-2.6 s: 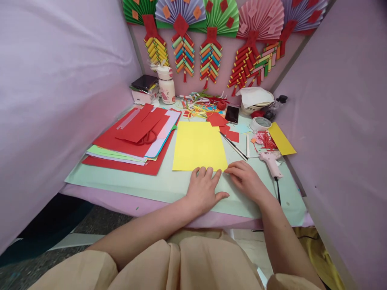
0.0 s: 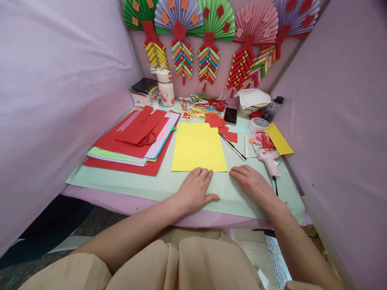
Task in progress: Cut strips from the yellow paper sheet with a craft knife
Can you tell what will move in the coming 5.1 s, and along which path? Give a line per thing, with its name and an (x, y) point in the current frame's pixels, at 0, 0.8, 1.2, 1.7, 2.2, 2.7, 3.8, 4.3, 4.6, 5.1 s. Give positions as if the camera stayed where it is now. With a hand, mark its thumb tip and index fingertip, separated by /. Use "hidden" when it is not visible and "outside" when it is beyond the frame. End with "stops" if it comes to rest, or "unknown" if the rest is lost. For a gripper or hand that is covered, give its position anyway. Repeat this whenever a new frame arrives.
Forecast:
left hand: (221, 198)/(213, 173) (213, 194)/(211, 176) (209, 183)/(210, 177) (199, 178)/(197, 177) (187, 177)/(186, 177) (177, 177)/(176, 177) (194, 176)/(197, 176) (188, 175)/(188, 177) unknown
right hand: (237, 178)/(228, 175) (222, 177)/(214, 174) (222, 177)/(214, 174) (222, 176)/(214, 174) (223, 177)/(215, 174) (224, 176)/(215, 174) (210, 175)/(202, 175) (213, 175)/(208, 177) (223, 176)/(217, 177) (235, 177)/(227, 176)

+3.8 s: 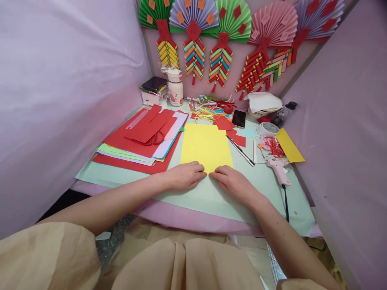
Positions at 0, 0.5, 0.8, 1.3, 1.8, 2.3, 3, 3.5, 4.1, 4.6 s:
black and silver craft knife: (241, 151) (241, 151) (241, 151) (241, 151) (241, 151) (242, 152) (250, 190) (246, 195) (244, 199) (246, 195)
left hand: (201, 179)/(204, 178) (195, 177)/(195, 179) unknown
right hand: (218, 178)/(210, 178) (221, 179)/(215, 180) (231, 180)/(224, 181) (243, 183)/(234, 180) (245, 183)/(237, 181) (245, 157)/(244, 152) (264, 205)/(257, 193) (258, 208)/(250, 195) (253, 214)/(245, 201) (258, 209)/(250, 195)

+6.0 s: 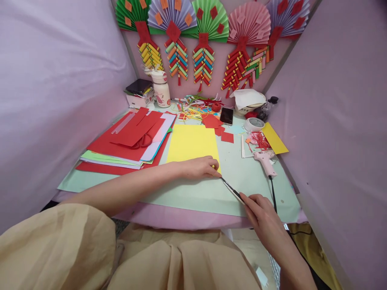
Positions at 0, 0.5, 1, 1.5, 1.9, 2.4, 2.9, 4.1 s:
right hand: (245, 206)/(238, 193) (245, 206)/(237, 193) (250, 204)/(239, 192) (255, 208)/(240, 193) (252, 207)/(235, 192) (253, 205)/(242, 192) (251, 204)/(240, 191) (255, 205)/(245, 194)

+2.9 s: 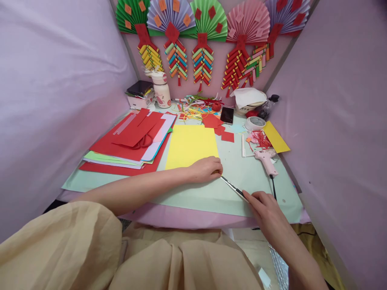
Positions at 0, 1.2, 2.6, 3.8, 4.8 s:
black and silver craft knife: (237, 191) (241, 192) (239, 185) (232, 171) (232, 171)
left hand: (219, 174)/(219, 176) (213, 172)/(218, 178) (215, 174)/(218, 173) (209, 184)/(210, 182) (209, 186)/(210, 182)
right hand: (252, 203)/(241, 191) (256, 205)/(246, 193) (254, 200)/(244, 187) (221, 181)/(213, 181) (221, 182)/(213, 180)

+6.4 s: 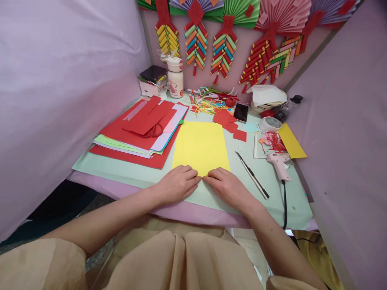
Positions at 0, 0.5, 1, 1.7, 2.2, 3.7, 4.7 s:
black and silver craft knife: (253, 175) (253, 175) (253, 175) (253, 173) (256, 189) (255, 199) (256, 199)
left hand: (199, 184)/(201, 180) (180, 181)/(184, 179) (167, 182)/(172, 181) (216, 175)/(218, 174) (225, 176)/(225, 180) (230, 178)/(226, 178) (227, 177)/(232, 181)
right hand: (211, 182)/(203, 181) (222, 183)/(214, 182) (237, 186)/(227, 183) (250, 176)/(252, 167) (258, 198)/(253, 187) (259, 209)/(252, 195) (260, 210)/(251, 197)

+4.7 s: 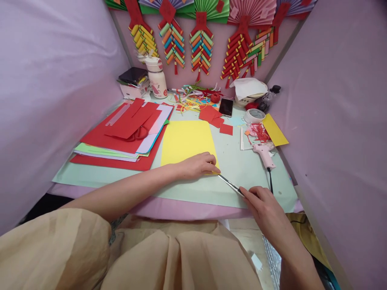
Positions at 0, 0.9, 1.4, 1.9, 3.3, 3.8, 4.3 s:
black and silver craft knife: (236, 189) (235, 191) (242, 192) (236, 191) (226, 190) (224, 190) (219, 189)
left hand: (214, 172)/(220, 175) (215, 174)/(219, 178) (212, 173)/(218, 173) (213, 175)/(214, 175) (213, 175)/(221, 175) (207, 176)/(214, 177) (207, 176)/(214, 177)
right hand: (248, 200)/(239, 188) (250, 202)/(236, 189) (252, 203)/(245, 191) (243, 199)/(238, 187) (235, 198)/(224, 187) (234, 198)/(226, 187) (231, 198)/(219, 187)

